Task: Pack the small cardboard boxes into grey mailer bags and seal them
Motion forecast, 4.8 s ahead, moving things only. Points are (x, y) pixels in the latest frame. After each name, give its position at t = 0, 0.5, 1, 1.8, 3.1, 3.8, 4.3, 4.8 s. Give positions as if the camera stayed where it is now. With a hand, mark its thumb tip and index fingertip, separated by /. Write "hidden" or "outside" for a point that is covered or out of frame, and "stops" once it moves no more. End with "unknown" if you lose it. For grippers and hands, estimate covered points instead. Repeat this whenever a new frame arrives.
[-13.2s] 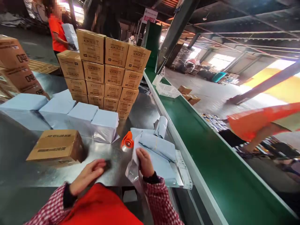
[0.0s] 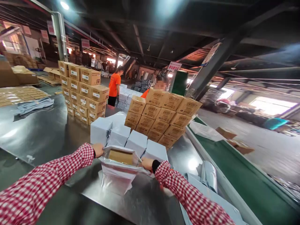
small brown cardboard box: (120, 157) (134, 171) (136, 173) hidden hidden hidden hidden hidden
grey plastic mailer bag: (119, 172) (137, 185) (138, 182) (136, 176) (125, 173) (127, 177) (132, 172) (140, 177)
left hand: (104, 151)/(102, 155) (109, 168)/(106, 166) (123, 191)/(132, 164) (126, 163)/(118, 165) (114, 163)/(111, 164) (111, 166)/(112, 162) (129, 176)/(130, 169) (136, 189)/(137, 171)

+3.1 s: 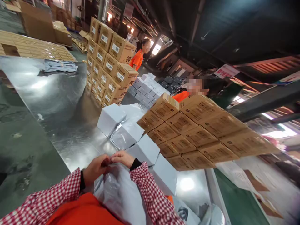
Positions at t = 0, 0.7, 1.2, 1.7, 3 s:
grey plastic mailer bag: (120, 193) (120, 199) (130, 199) (136, 204) (131, 209)
left hand: (112, 167)/(108, 165) (108, 168)/(110, 162) (123, 196)/(127, 186) (126, 211)/(134, 187) outside
right hand: (111, 158)/(111, 161) (108, 169)/(111, 167) (119, 159)/(120, 161) outside/(221, 214) outside

